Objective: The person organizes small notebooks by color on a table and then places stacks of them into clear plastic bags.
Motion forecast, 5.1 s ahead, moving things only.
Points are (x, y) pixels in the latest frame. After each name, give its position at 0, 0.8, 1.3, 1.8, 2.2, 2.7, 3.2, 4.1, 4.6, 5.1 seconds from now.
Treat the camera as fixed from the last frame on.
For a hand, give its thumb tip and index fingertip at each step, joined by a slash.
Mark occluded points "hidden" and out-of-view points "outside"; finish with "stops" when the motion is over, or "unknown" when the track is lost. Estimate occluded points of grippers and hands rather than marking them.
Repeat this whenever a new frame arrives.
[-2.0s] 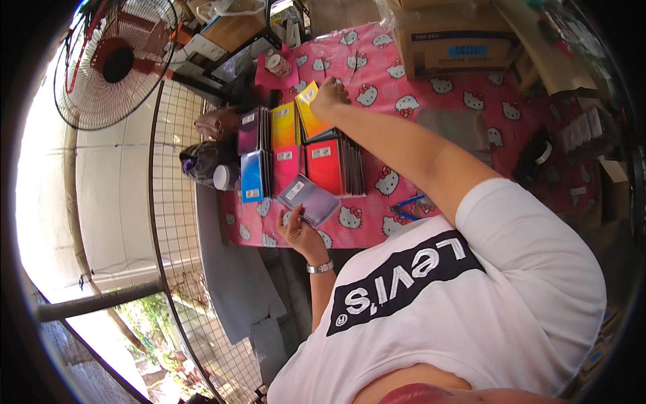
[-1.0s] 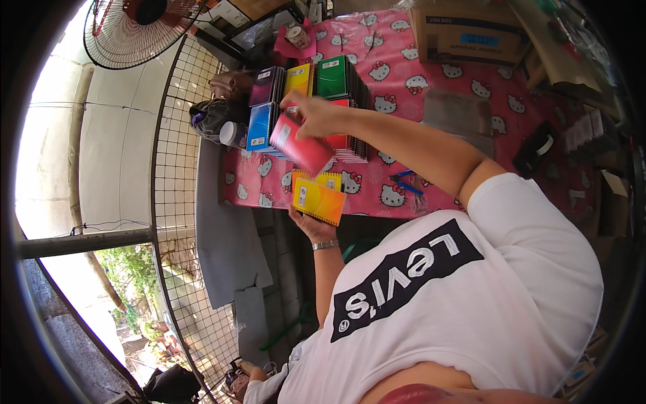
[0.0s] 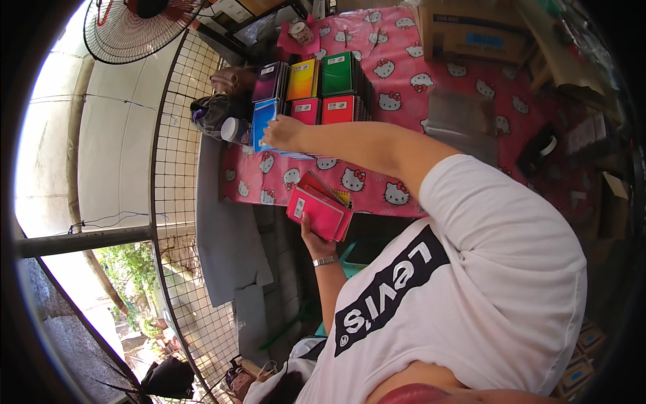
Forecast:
stack of small spiral notebooks: (319, 208) (459, 145) (452, 151) (450, 143) (452, 130) (462, 131) (461, 131) (461, 131) (460, 131) (457, 134)
clear plastic wrapping sheet: (461, 123) (461, 123) (461, 123) (461, 123) (461, 123) (461, 123) (456, 147) (460, 145) (466, 144) (461, 135)
left hand: (302, 215)/(309, 202) (452, 164)/(447, 134) (445, 171)/(443, 141) (443, 166)/(445, 140) (439, 126)/(438, 124) (443, 125)/(439, 124) (412, 168)/(412, 162) (429, 149)/(433, 140) (461, 167)/(463, 141) (458, 170)/(461, 143)
right hand: (274, 143)/(267, 140) (459, 165)/(473, 130) (450, 166)/(461, 142) (447, 160)/(460, 135) (464, 122)/(465, 143) (469, 142)/(480, 139) (435, 175)/(438, 172) (447, 152)/(449, 150) (474, 135)/(474, 133) (461, 107)/(462, 105)

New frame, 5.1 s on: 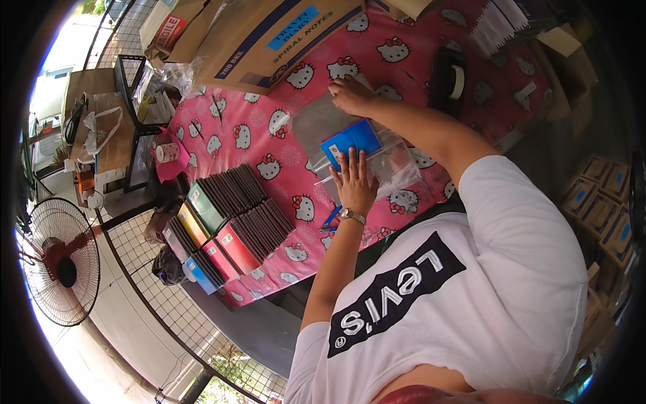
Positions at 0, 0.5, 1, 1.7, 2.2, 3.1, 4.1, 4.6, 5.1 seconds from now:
stack of small spiral notebooks: (350, 143) (353, 143) (341, 145) (356, 137) (353, 133) (350, 141) (354, 181) (352, 181) (353, 194)
clear plastic wrapping sheet: (355, 141) (356, 144) (353, 154) (364, 153) (364, 146) (359, 150) (355, 186) (353, 189) (355, 204)
left hand: (377, 176)/(360, 151) (368, 171)/(360, 150) (315, 153)/(310, 143) (341, 143)/(338, 141) (342, 145)/(341, 141) (354, 157)/(348, 140) (330, 183)/(331, 165) (341, 170)/(340, 160) (347, 193)/(345, 183)
right hand: (338, 104)/(338, 100) (337, 104)/(331, 99) (355, 137)/(350, 129) (348, 187)/(348, 161) (409, 129)/(419, 119) (354, 143)/(361, 135) (372, 159)/(363, 161) (356, 172)/(351, 164) (360, 196)/(362, 185)

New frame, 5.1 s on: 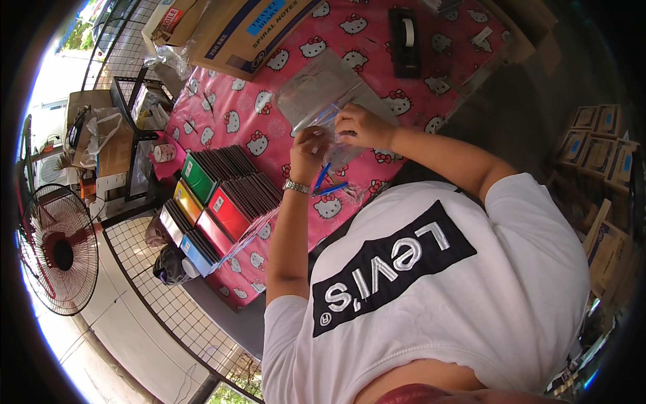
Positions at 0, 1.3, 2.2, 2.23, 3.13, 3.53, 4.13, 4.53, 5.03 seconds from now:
stack of small spiral notebooks: (335, 144) (335, 131) (329, 139) (336, 135) (347, 138) (348, 140) (352, 153) (346, 133) (349, 138)
clear plastic wrapping sheet: (335, 144) (335, 133) (321, 143) (331, 138) (347, 138) (345, 137) (350, 151) (346, 133) (348, 138)
left hand: (330, 146)/(326, 136) (324, 132)/(322, 123) (341, 166)/(334, 155) (341, 162)/(332, 150) (331, 145)/(334, 130) (333, 132)/(330, 127) (342, 150)/(338, 138) (341, 143)/(329, 132) (337, 139)/(336, 130)
right hand: (340, 142)/(341, 132) (324, 138)/(323, 123) (353, 144)/(325, 113) (358, 144)/(332, 113) (360, 128)/(343, 113) (349, 131)/(344, 124) (357, 146)/(352, 138) (373, 89)/(377, 87) (414, 81)/(414, 83)

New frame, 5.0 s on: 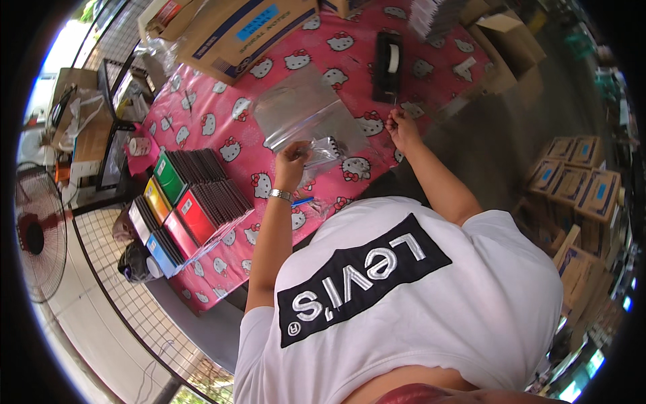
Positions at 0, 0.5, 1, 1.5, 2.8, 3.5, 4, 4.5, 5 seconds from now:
stack of small spiral notebooks: (321, 153) (323, 153) (322, 150) (323, 151) (318, 153) (324, 151) (323, 151) (325, 152) outside
clear plastic wrapping sheet: (320, 153) (322, 153) (321, 150) (321, 151) (317, 153) (323, 151) (322, 152) (325, 152) outside
left hand: (309, 153)/(309, 143) (311, 153)/(311, 145) (310, 150)/(310, 143) (310, 150)/(309, 144) (309, 151)/(309, 144) (312, 150)/(311, 144) (312, 151)/(312, 144) (308, 154)/(313, 141) (275, 129)/(285, 122)
right hand: (392, 103)/(391, 105) (358, 98)/(357, 100) (359, 102)/(361, 104) (350, 99)/(351, 101) (398, 92)/(407, 90) (357, 98)/(355, 99) (317, 147)/(319, 133) (334, 158)/(325, 135) outside

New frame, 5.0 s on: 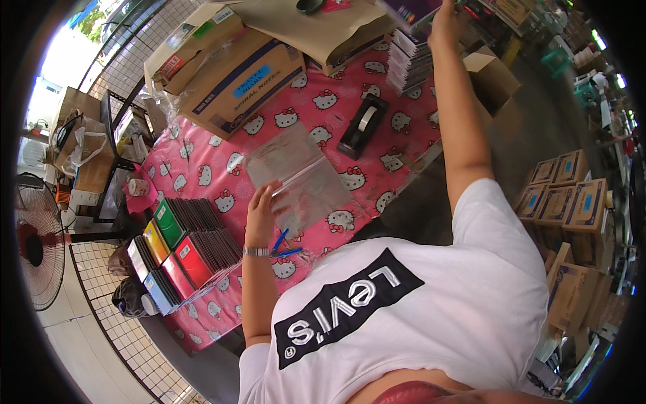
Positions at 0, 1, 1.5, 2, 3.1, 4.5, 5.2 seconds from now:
stack of small spiral notebooks: hidden hidden hidden hidden hidden (156, 290) (216, 314)
yellow spiral notebook: hidden hidden (155, 247) (155, 247) (155, 247) (172, 218) (215, 315)
left hand: (264, 190)/(272, 183) (272, 242)/(275, 237) (280, 225)/(285, 213) (220, 306)/(213, 285) (245, 355)/(247, 352) (157, 300)/(149, 289) (212, 323)/(211, 313)
right hand: outside (413, 166)/(417, 162) (289, 222)/(283, 220) (250, 318)/(218, 294) (253, 314)/(252, 307) (177, 218)/(186, 191) (201, 251)/(199, 225)

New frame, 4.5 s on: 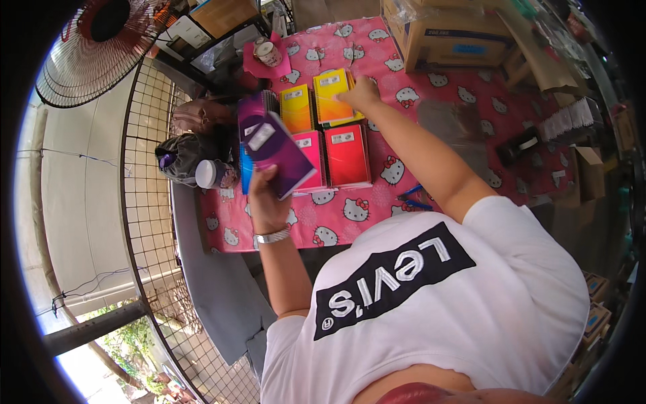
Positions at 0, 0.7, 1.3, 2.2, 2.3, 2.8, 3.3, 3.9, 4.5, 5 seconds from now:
stack of small spiral notebooks: (278, 154) (317, 220) (308, 230) (329, 246) (340, 249) (442, 178) (453, 164) (450, 171) (457, 162) (445, 144)
yellow spiral notebook: (332, 96) (314, 222) hidden hidden hidden hidden hidden hidden hidden hidden
red spiral notebook: (346, 155) (352, 150) (303, 235) hidden hidden hidden hidden hidden hidden hidden
pink spiral notebook: (310, 159) (310, 159) (307, 154) (323, 251) (334, 255) hidden hidden hidden hidden hidden
blue spiral notebook: (246, 170) (246, 170) (246, 170) (260, 171) (273, 204) (444, 174) hidden hidden hidden hidden
left hand: (270, 165)/(265, 147) (308, 229)/(308, 216) (297, 239)/(301, 228) (313, 257)/(315, 242) (315, 258)/(322, 238) (444, 190)/(433, 173) (452, 183)/(444, 154) (451, 184)/(447, 157) (443, 175)/(445, 151) (428, 136)/(425, 133)
right hand: (335, 100)/(357, 83) (356, 146)/(368, 122) (306, 148)/(313, 121) (264, 155)/(257, 152) (281, 181)/(266, 184) (454, 195)/(450, 155) (456, 182)/(465, 153) (450, 187)/(459, 158) (469, 169)/(470, 149) (460, 145)/(457, 150)

